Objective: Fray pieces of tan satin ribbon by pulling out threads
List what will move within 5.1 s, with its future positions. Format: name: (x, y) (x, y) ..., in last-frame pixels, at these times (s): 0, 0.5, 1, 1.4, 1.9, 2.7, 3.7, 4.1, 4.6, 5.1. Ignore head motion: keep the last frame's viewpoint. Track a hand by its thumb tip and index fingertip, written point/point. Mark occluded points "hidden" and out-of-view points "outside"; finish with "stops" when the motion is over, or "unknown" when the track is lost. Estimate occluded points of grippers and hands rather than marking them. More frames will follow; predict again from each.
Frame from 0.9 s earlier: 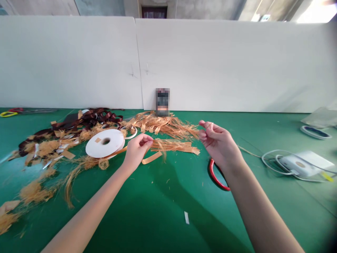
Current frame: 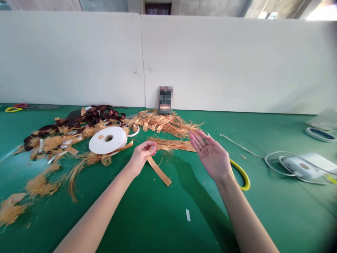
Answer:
partly frayed tan satin ribbon piece: (151, 160) (153, 163) (150, 159) (149, 160) (148, 158) (145, 159) (144, 156) (146, 162) (144, 158) (144, 164)
left hand: (158, 147)/(157, 146) (160, 150)/(159, 149) (156, 145)/(155, 143) (157, 147)/(156, 145) (150, 142)/(150, 140) (152, 143)/(151, 141) (146, 140)/(145, 136) (157, 148)/(156, 145) (150, 143)/(149, 140) (158, 151)/(158, 147)
right hand: (207, 136)/(197, 131) (197, 139)/(198, 155) (192, 142)/(183, 161) (211, 136)/(194, 132) (191, 142)/(176, 164) (199, 141)/(192, 160) (189, 144)/(175, 176) (209, 137)/(188, 132) (191, 142)/(173, 171) (213, 137)/(195, 135)

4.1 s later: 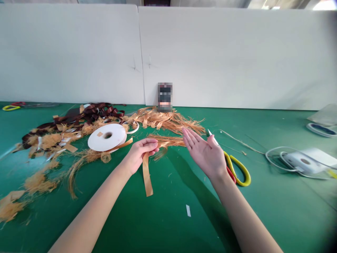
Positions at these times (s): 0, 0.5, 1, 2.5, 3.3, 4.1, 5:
left hand: (156, 145)/(156, 141) (150, 139)/(149, 136) (158, 147)/(158, 144) (151, 142)/(151, 139) (152, 143)/(152, 139) (159, 148)/(159, 144) (155, 144)/(155, 141)
right hand: (210, 132)/(188, 128) (191, 138)/(173, 167) (214, 133)/(195, 131) (192, 137)/(174, 161) (190, 141)/(184, 184) (208, 128)/(189, 143) (183, 131)/(174, 166)

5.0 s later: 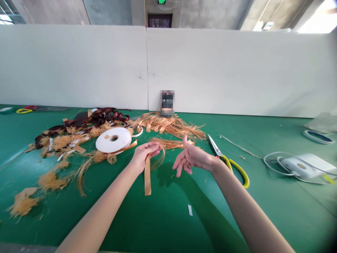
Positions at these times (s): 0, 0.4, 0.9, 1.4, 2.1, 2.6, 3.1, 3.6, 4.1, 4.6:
partly frayed tan satin ribbon piece: (148, 160) (150, 165) (148, 161) (149, 162) (152, 151) (151, 158) (149, 155) (150, 148) (152, 148) (147, 157)
left hand: (159, 147)/(159, 144) (165, 153)/(165, 150) (160, 147)/(159, 144) (161, 149)/(161, 146) (168, 137)/(166, 134) (171, 143)/(170, 141) (171, 141)/(169, 137) (170, 131)/(168, 127) (174, 132)/(171, 128) (176, 131)/(173, 127)
right hand: (185, 135)/(176, 167) (197, 122)/(185, 125) (177, 140)/(177, 169) (191, 125)/(172, 152) (194, 119)/(170, 148) (210, 110)/(185, 113) (193, 121)/(178, 134) (193, 118)/(170, 137) (220, 104)/(177, 123) (194, 111)/(181, 121)

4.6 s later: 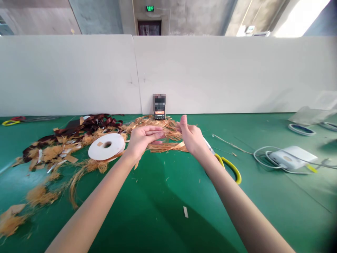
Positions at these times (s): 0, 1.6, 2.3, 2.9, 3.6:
left hand: (166, 134)/(163, 130) (167, 142)/(164, 139) (164, 146)/(161, 142) (162, 146)/(160, 141) (160, 143)/(159, 139)
right hand: (182, 114)/(172, 124) (190, 106)/(167, 113) (197, 107)/(176, 112) (187, 113)/(177, 119) (178, 117)/(175, 127)

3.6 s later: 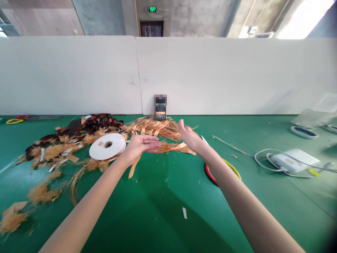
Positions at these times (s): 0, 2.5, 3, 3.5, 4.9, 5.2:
partly frayed tan satin ribbon piece: (137, 159) (141, 152) (139, 157) (138, 160) (138, 170) (142, 163)
left hand: (160, 144)/(159, 140) (159, 134)/(159, 131) (164, 137)/(162, 133) (164, 145)/(164, 140) (163, 160)/(165, 162) (166, 162)/(168, 163)
right hand: (178, 118)/(176, 128) (172, 121)/(163, 150) (184, 106)/(153, 135) unknown

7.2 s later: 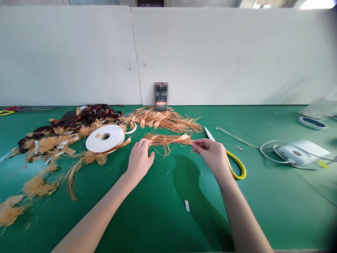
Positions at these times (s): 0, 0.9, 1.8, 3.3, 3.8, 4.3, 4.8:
partly frayed tan satin ribbon piece: (151, 144) (132, 154) (129, 150) (125, 151) stops
large scissors with red and yellow handles: (221, 151) (221, 151) (219, 154) (189, 169) (190, 167) (192, 171) (189, 171)
left hand: (150, 152)/(154, 143) (138, 150)/(147, 150) (145, 156)/(152, 156) (144, 155)/(152, 156) (142, 150)/(149, 155) (151, 154)/(152, 158) (149, 153)/(151, 157)
right hand: (192, 145)/(192, 144) (231, 161)/(236, 160) (216, 158)/(227, 166) (193, 174)/(196, 163) (203, 172)/(201, 167) (191, 181)/(201, 165) (196, 177)/(199, 171)

